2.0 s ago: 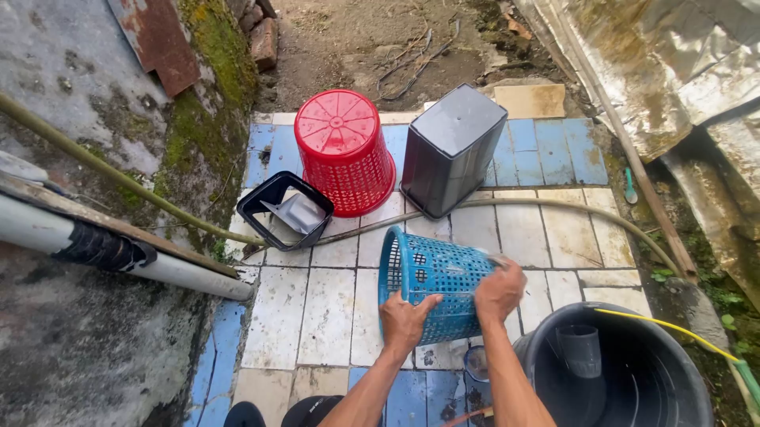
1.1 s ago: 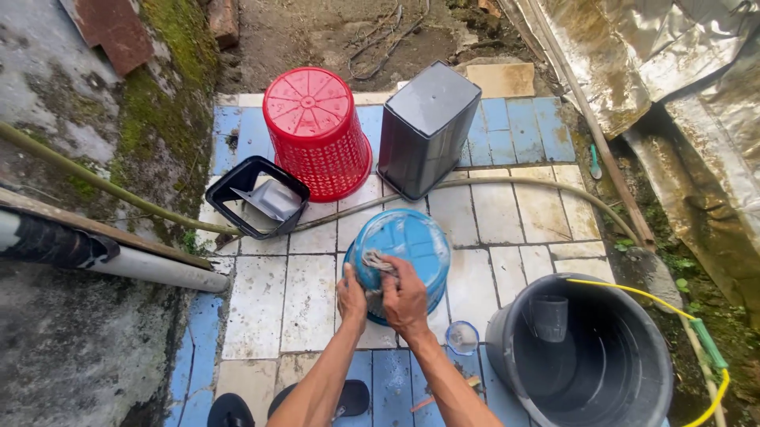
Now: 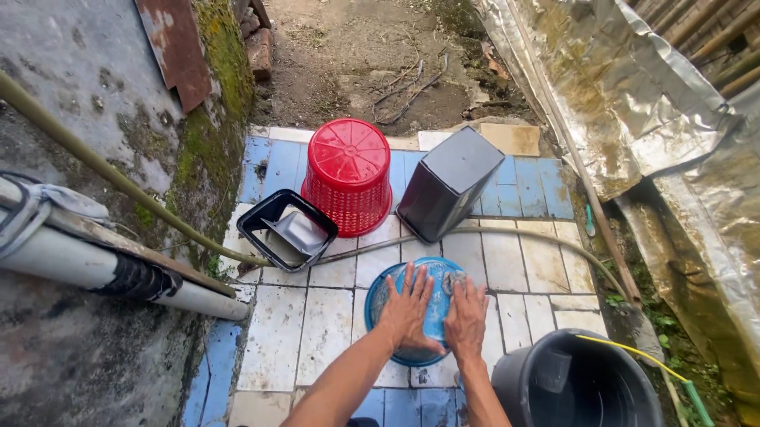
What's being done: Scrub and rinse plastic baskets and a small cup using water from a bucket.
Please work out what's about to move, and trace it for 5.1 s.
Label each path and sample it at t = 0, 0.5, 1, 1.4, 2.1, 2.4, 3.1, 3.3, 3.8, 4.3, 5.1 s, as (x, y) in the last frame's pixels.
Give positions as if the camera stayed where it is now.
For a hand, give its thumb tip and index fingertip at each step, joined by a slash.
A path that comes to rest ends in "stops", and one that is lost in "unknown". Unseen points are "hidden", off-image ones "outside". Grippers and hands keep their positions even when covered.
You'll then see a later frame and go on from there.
blue plastic basket: (418, 308) (416, 307) (434, 309) (436, 306) (439, 310) (444, 309) (440, 309) (445, 309) (451, 305) (450, 302) (458, 301)
gray scrubbing rag: (455, 282) (456, 278) (456, 277) (445, 267) (463, 268) (477, 294) (469, 286) (472, 303) (473, 281) (480, 277) (497, 296)
left hand: (441, 355)/(428, 276) (442, 355)/(427, 276) (434, 321)/(436, 278) (454, 352)/(433, 276) (454, 355)/(436, 279) (454, 349)/(436, 279) (458, 352)/(429, 279) (448, 326)/(435, 282) (436, 347)/(447, 283) (451, 349)/(444, 280) (455, 345)/(446, 280)
right hand: (450, 300)/(453, 281) (459, 291)/(464, 276) (455, 288)/(453, 275) (450, 271)/(448, 262) (469, 275)/(470, 262) (477, 308)/(485, 298) (477, 294)/(479, 282) (469, 318)/(478, 303) (484, 290)/(479, 276) (483, 287)/(482, 274) (493, 305)/(499, 299)

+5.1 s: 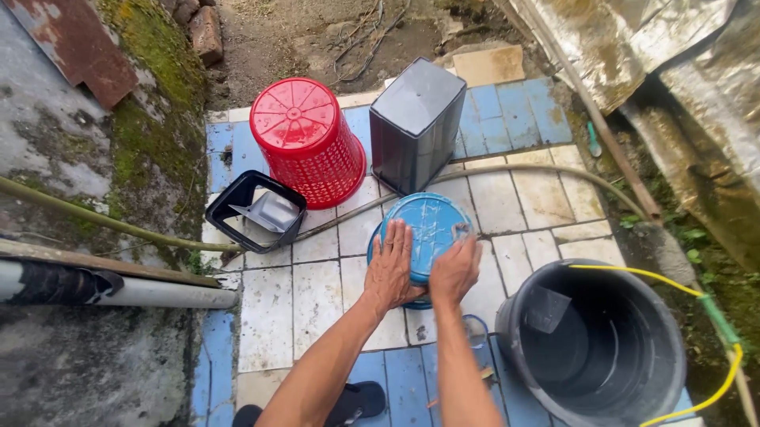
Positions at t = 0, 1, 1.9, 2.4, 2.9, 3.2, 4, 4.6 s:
blue plastic basket: (423, 247) (423, 253) (420, 241) (408, 253) (412, 248) (410, 248) (422, 239) (419, 238)
gray scrubbing rag: (462, 232) (454, 219) (458, 225) (451, 229) (453, 226) (448, 256) (455, 257) (457, 246)
left hand: (428, 292)/(405, 226) (417, 303)/(425, 242) (430, 290)/(403, 233) (431, 254)/(410, 213) (432, 253)/(411, 210) (434, 253)/(410, 212) (436, 230)/(421, 197) (435, 230)/(401, 201)
right hand: (458, 243)/(465, 235) (462, 226)/(461, 214) (466, 234)/(473, 222) (461, 226)/(457, 225) (459, 225)/(463, 223) (448, 262)/(453, 258) (452, 258)/(458, 256) (457, 245)/(466, 244)

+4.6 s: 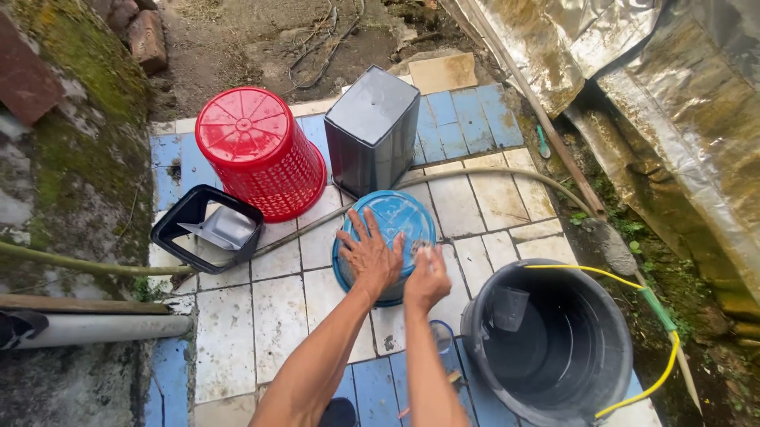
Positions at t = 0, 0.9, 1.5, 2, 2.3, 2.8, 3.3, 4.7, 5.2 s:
blue plastic basket: (386, 244) (385, 241) (378, 244) (380, 245) (379, 245) (385, 255) (373, 258) (367, 233) (365, 230)
gray scrubbing rag: (424, 250) (426, 231) (419, 232) (418, 247) (420, 239) (427, 260) (417, 290) (399, 287) (396, 279)
left hand: (401, 236)/(366, 208) (402, 245)/(388, 208) (393, 245)/(369, 215) (391, 240)/(370, 205) (396, 240)/(360, 208) (397, 248)/(367, 211) (377, 260)/(367, 213) (380, 263)/(374, 205) (384, 260)/(373, 202)
right hand: (424, 250)/(433, 248) (431, 229)/(436, 226) (420, 234)/(427, 224) (417, 248)/(429, 241) (424, 240)/(433, 235) (434, 259)/(424, 254) (425, 286)/(416, 285) (401, 285)/(404, 281) (400, 279)/(404, 269)

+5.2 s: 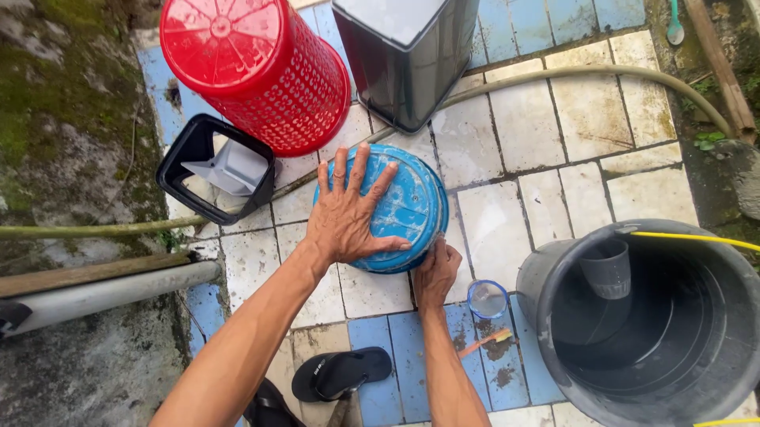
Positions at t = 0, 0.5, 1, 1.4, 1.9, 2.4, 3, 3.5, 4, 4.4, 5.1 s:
blue plastic basket: (382, 209) (381, 210) (379, 208) (378, 208) (379, 208) (379, 214) (376, 203) (381, 215) (368, 237) (375, 228) (370, 231)
gray scrubbing rag: (430, 249) (446, 233) (446, 216) (444, 197) (441, 198) (434, 246) (430, 248) (436, 248) (436, 223) (430, 241) (422, 261)
left hand: (408, 249)/(393, 166) (407, 248)/(391, 164) (406, 252)/(392, 165) (404, 257)/(393, 166) (405, 261)/(393, 167) (405, 254)/(381, 157) (417, 242)/(375, 152) (437, 229)/(372, 151) (404, 290)/(393, 207) (410, 278)/(398, 198) (407, 276)/(393, 195)
right hand: (435, 250)/(440, 237) (446, 230)/(451, 226) (448, 215)/(450, 207) (446, 196)/(445, 191) (445, 197)/(442, 190) (435, 245)/(435, 228) (431, 243)/(436, 235) (440, 246)/(443, 236) (437, 225)/(437, 213) (433, 243)/(437, 227) (422, 264)/(425, 246)

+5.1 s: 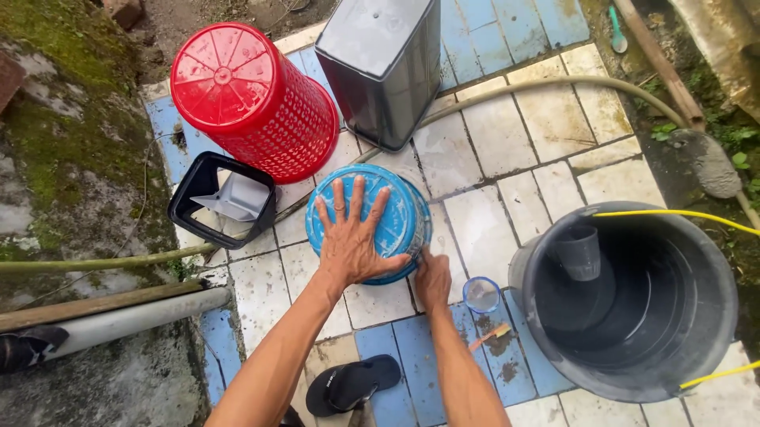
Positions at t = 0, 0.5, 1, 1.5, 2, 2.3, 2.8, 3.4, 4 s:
blue plastic basket: (368, 224) (366, 225) (368, 221) (363, 223) (374, 217) (373, 216) (372, 212) (380, 216) (382, 205)
gray scrubbing rag: (423, 257) (430, 239) (433, 224) (428, 234) (439, 218) (430, 248) (430, 240) (447, 235) (445, 231)
left hand: (406, 262)/(385, 191) (406, 261)/(383, 189) (407, 259)/(384, 188) (421, 232)/(369, 176) (418, 254)/(396, 185) (414, 256)/(396, 186) (415, 248)/(391, 181) (431, 233)/(392, 173) (423, 237)/(388, 166)
right hand: (423, 260)/(424, 243) (432, 232)/(432, 233) (434, 221)/(435, 216) (432, 232)/(430, 225) (439, 220)/(437, 213) (435, 243)/(434, 237) (435, 238)/(437, 233) (452, 227)/(457, 224) (446, 228)/(447, 224)

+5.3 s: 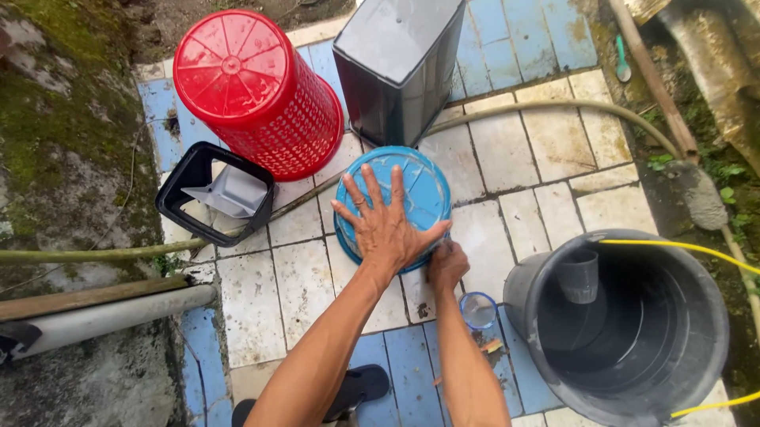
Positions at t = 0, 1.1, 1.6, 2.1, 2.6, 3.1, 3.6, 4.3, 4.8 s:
blue plastic basket: (392, 209) (404, 208) (412, 206) (402, 208) (402, 211) (407, 203) (402, 201) (388, 231) (388, 231)
gray scrubbing rag: (444, 247) (444, 255) (464, 236) (442, 256) (443, 247) hidden hidden (459, 254) (476, 257)
left hand: (446, 226)/(393, 163) (451, 220)/(370, 168) (448, 247)/(377, 182) (435, 254)/(418, 180) (436, 260)/(416, 190) (460, 232)/(414, 174) (460, 222)/(402, 170) (452, 274)/(435, 256) (489, 259)/(481, 247)
right hand: (441, 243)/(441, 246) (453, 238)/(453, 237) (466, 236)/(469, 233) (443, 252)/(445, 242) (445, 246)/(446, 241) (442, 239)/(436, 246) (409, 261)/(420, 262) (513, 244)/(481, 227) (606, 258)/(597, 252)

